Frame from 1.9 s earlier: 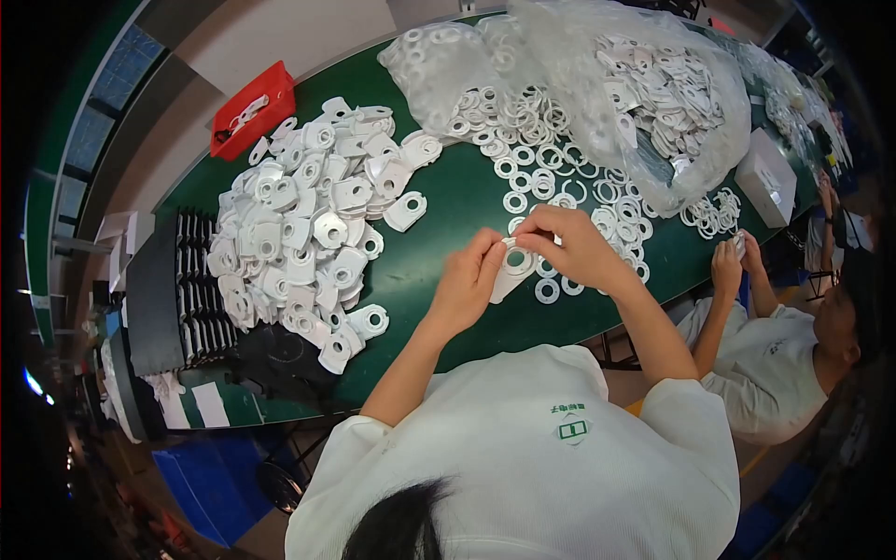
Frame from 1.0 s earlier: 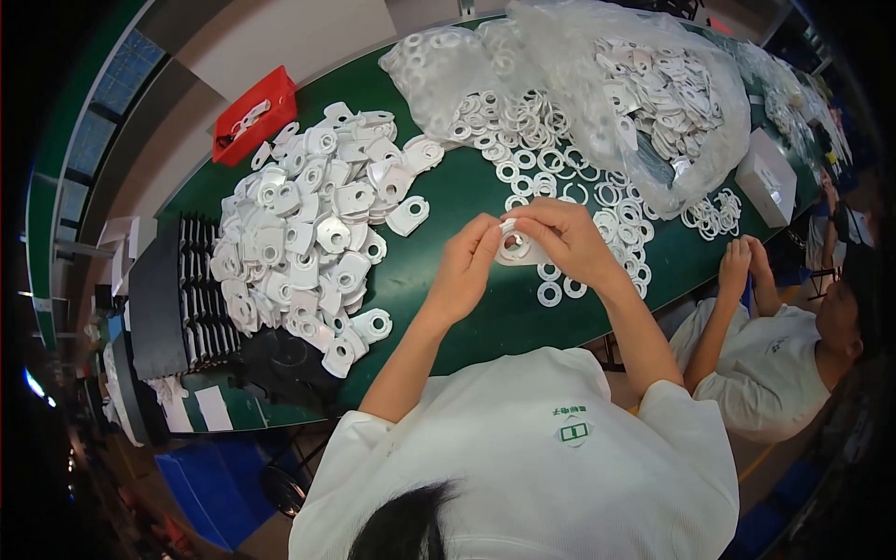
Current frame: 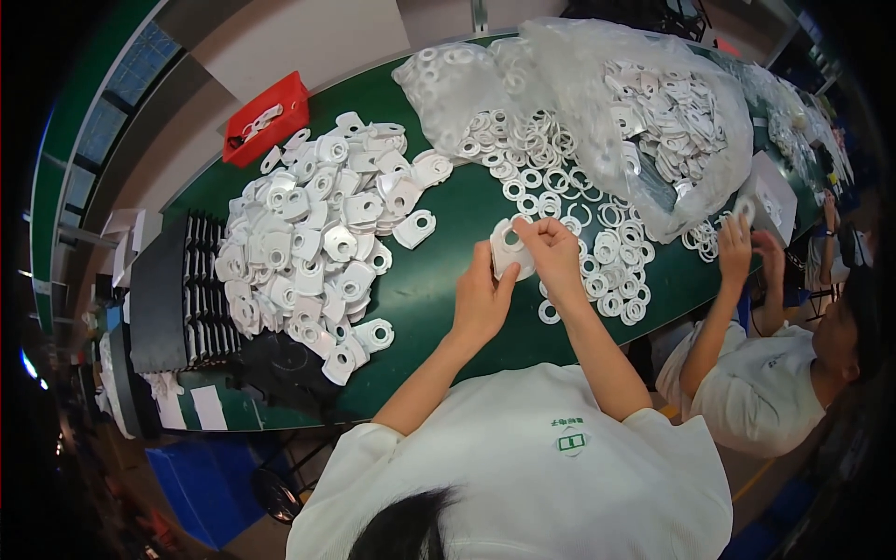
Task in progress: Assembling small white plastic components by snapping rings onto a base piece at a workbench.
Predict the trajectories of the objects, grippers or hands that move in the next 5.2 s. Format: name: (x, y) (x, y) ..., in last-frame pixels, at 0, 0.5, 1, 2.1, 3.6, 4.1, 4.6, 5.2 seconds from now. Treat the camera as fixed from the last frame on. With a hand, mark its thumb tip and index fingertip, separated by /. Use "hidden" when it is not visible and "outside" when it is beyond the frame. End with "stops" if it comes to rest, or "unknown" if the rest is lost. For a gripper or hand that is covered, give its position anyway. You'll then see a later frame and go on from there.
white plastic base piece: (511, 249) (460, 248) hidden hidden hidden hidden hidden hidden
white plastic base piece: hidden hidden (630, 158) (513, 303) (514, 277) (518, 288) (516, 256) (526, 274)
flat white plastic ring: hidden (526, 250) (526, 250) (516, 291) (519, 261) (524, 275) (510, 241) (524, 267)
thin white snap ring: (578, 214) (578, 214) (578, 214) hidden (519, 260) (524, 273) (511, 241) (525, 267)
left hand: (514, 267)/(501, 252) (451, 258)/(451, 244) (371, 218)/(355, 207) (516, 290)/(517, 283) (517, 277)/(523, 253) (514, 270)/(520, 267) (494, 250)/(497, 247) (512, 248)/(508, 257)
right hand: (518, 228)/(519, 232) (551, 191)/(544, 188) (625, 170)/(642, 167) (568, 208)/(565, 204) (520, 249)/(518, 242) (526, 256)/(525, 255) (530, 225)/(517, 231) (527, 243)/(527, 247)

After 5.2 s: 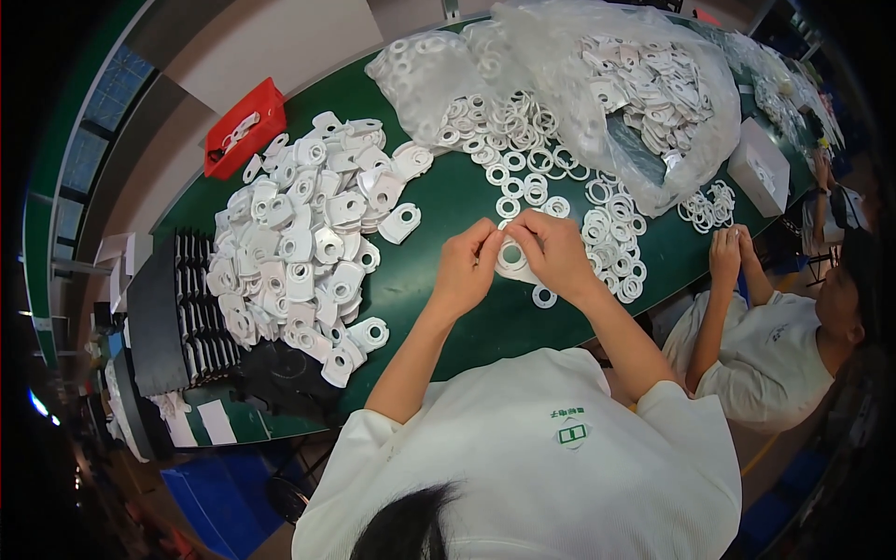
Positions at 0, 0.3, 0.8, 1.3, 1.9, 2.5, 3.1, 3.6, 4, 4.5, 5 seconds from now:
white plastic base piece: (515, 260) (502, 249) (497, 255) (380, 227) hidden hidden hidden hidden hidden hidden hidden
white plastic base piece: hidden hidden hidden hidden hidden (524, 282) (498, 284) (493, 246) (496, 246) (489, 251) (497, 264)
flat white plastic ring: (512, 253) (494, 236) (496, 242) hidden hidden hidden hidden hidden hidden hidden hidden
flat white plastic ring: (510, 230) (510, 230) (510, 230) (510, 230) (510, 230) (520, 267) (492, 272) (490, 233) (493, 234) (489, 236) (502, 250)
thin white snap ring: (512, 253) (494, 236) (496, 242) hidden hidden hidden hidden hidden hidden hidden hidden
thin white snap ring: hidden hidden (598, 191) (598, 191) (598, 191) (598, 191) (594, 187) (493, 230) (492, 232) (488, 236) (501, 249)
left hand: (499, 235)/(495, 244) (485, 226)/(485, 228) (496, 267)/(494, 250) (373, 230)/(373, 227) (477, 223)/(468, 213) (520, 260)/(518, 248) (488, 267)/(499, 261) (495, 257)/(491, 229) (494, 254)/(494, 227) (491, 248)/(494, 230) (499, 264)/(503, 244)
right hand: (514, 228)/(514, 233) (503, 225)/(499, 225) (505, 245)/(506, 235) (585, 97)/(586, 93) (611, 122)/(612, 124) (525, 245)/(520, 253) (585, 188)/(595, 193) (517, 229)/(514, 229) (511, 236)/(511, 234) (509, 242)/(519, 237) (505, 232)/(500, 232)

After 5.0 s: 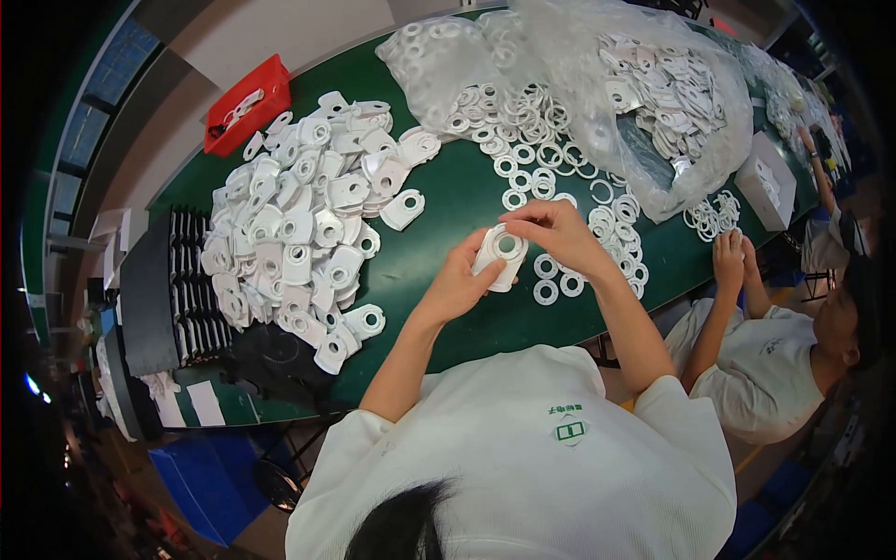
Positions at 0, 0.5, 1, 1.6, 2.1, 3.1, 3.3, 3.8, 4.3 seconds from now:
white plastic base piece: (501, 258) (501, 261) (512, 239) (504, 238) (500, 234) hidden hidden hidden hidden
white plastic base piece: hidden hidden hidden hidden hidden hidden hidden (516, 264) (493, 271)
flat white plastic ring: (507, 244) (504, 247) (503, 236) (494, 225) (498, 221) hidden hidden hidden hidden
flat white plastic ring: (514, 199) (514, 199) (514, 199) (514, 199) (514, 199) (514, 199) (516, 199) (516, 248) (485, 263)
thin white snap ring: (507, 244) (504, 247) (504, 236) (494, 225) (499, 221) hidden hidden hidden hidden
left hand: (503, 258)/(508, 238) (492, 237)/(492, 249) (487, 214)/(493, 223) (485, 215)/(486, 217) (499, 238)/(496, 222) (443, 193)/(441, 180) (512, 204)/(499, 187) (509, 243)/(501, 234) (488, 264)/(493, 253)
right hand: (511, 226)/(505, 226) (509, 226)/(508, 231) (521, 213)/(514, 213) (509, 217)/(502, 224) (507, 226)/(512, 222) (618, 118)/(618, 110) (639, 106)/(643, 101) (531, 240)/(524, 238) (598, 198)/(604, 196)

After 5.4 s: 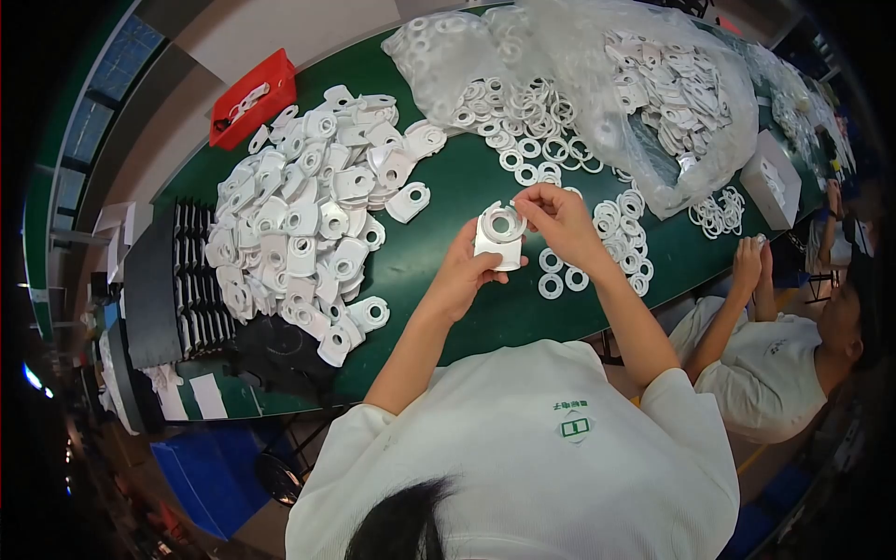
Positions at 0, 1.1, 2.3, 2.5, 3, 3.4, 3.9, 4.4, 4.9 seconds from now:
left hand: (499, 256)/(499, 217) (500, 236)/(509, 218) (486, 227)/(497, 217) (485, 211)/(499, 221) (496, 222)/(495, 233) (512, 243)/(502, 220) (484, 248)/(485, 223) (300, 191)/(274, 206) (547, 219)/(540, 201)
right hand: (521, 205)/(515, 205) (520, 214)/(527, 218) (522, 199)/(510, 202) (521, 212)/(512, 208) (517, 216)/(511, 216) (508, 213)/(515, 216) (516, 206)/(528, 217) (612, 121)/(613, 111) (642, 135)/(646, 125)

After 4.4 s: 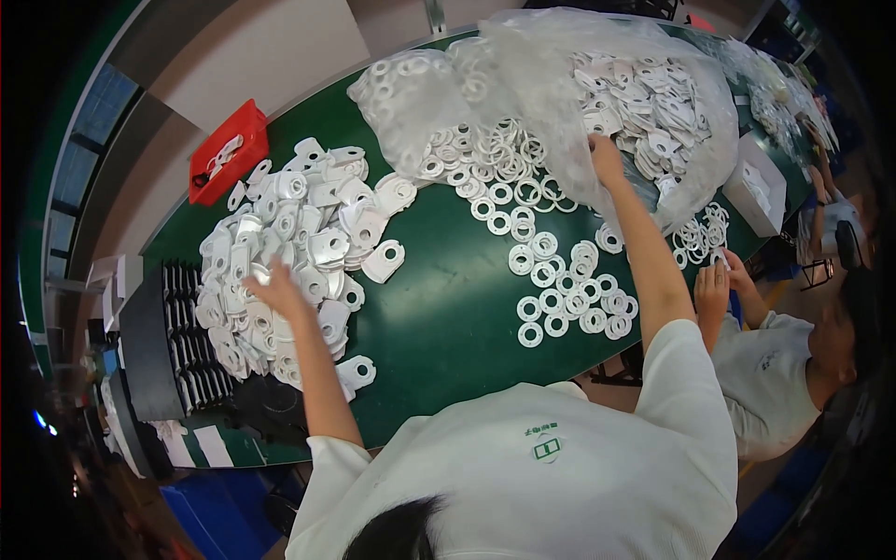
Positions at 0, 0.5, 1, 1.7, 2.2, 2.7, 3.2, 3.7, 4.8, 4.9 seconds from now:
white plastic base piece: hidden (616, 154) (561, 247) (469, 318) (483, 304) (470, 287) (479, 304) (479, 300) (495, 302) (495, 308)
flat white plastic ring: (521, 256) (525, 252) (512, 270) (465, 297) (484, 282) (476, 262) (490, 273) (491, 271) hidden hidden
thin white snap ring: hidden hidden hidden hidden (551, 157) (517, 224) (481, 288) (483, 284) hidden hidden
left hand: (280, 253)/(256, 266) (525, 263)/(517, 246) (505, 271)/(501, 261) (461, 300)/(471, 294) (478, 305)/(485, 284) (472, 305)/(471, 264) (476, 311)/(484, 273) (480, 304)/(481, 269) (479, 300)/(483, 302) (477, 296)/(482, 308)
right hand: (588, 148)/(588, 137) (619, 163)/(622, 151) (568, 248)/(570, 234) (514, 183)/(530, 183) (559, 170)/(563, 169) (520, 214)/(512, 205) (486, 280)/(468, 276) (483, 269)/(478, 259) (501, 276)/(492, 278) (503, 282)/(494, 282)

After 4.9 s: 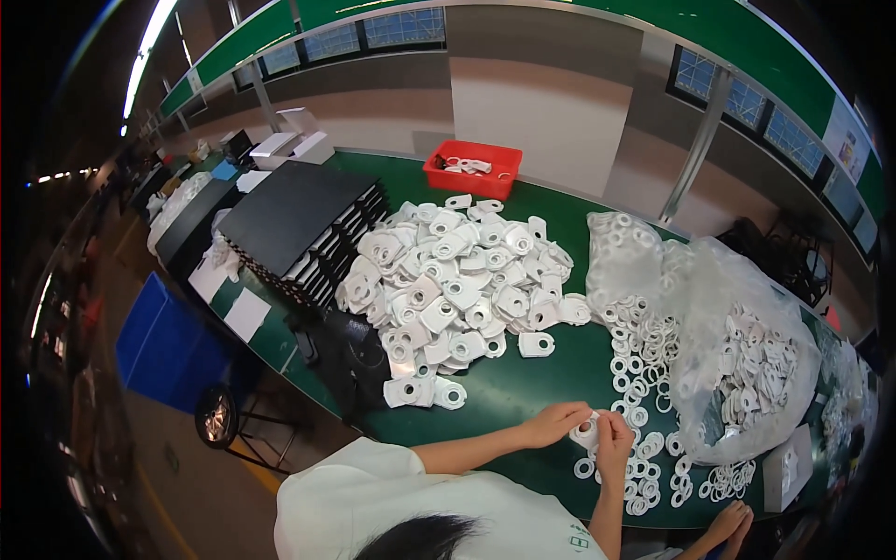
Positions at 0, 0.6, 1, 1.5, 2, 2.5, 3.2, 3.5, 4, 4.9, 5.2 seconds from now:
white plastic base piece: (587, 431) (568, 456) (588, 412) (568, 417) hidden hidden hidden hidden hidden hidden hidden
white plastic base piece: hidden hidden hidden hidden hidden (724, 388) (608, 420) (574, 411) (566, 404) (576, 406) (577, 419)
flat white plastic ring: hidden hidden (593, 403) (576, 411) hidden hidden hidden hidden hidden hidden hidden
flat white plastic ring: hidden hidden hidden (618, 411) (618, 411) (617, 410) (610, 411) (578, 402) (568, 392) (582, 396) (585, 412)
thin white snap ring: hidden hidden (593, 403) (576, 411) hidden hidden hidden hidden hidden hidden hidden
thin white snap ring: hidden hidden hidden hidden hidden hidden hidden hidden (645, 384) (587, 395) (587, 411)
left hand: (587, 414)/(578, 425) (573, 432)/(566, 432) (585, 416)/(581, 405) (562, 413)/(567, 407) (467, 269)/(455, 261) (615, 420)/(618, 410) (612, 395)/(623, 386) (578, 398)/(583, 396) (567, 400)/(574, 390) (579, 408)/(590, 392) (579, 421)/(592, 407)
right hand: (604, 418)/(597, 415) (581, 439)/(576, 440) (602, 398)/(600, 409) (600, 414)/(599, 406) (691, 385)/(702, 380) (714, 390)/(721, 395) (610, 427)/(603, 423) (584, 422)/(572, 430) (644, 391)/(647, 387) (601, 400)/(602, 397) (598, 402)/(597, 393)

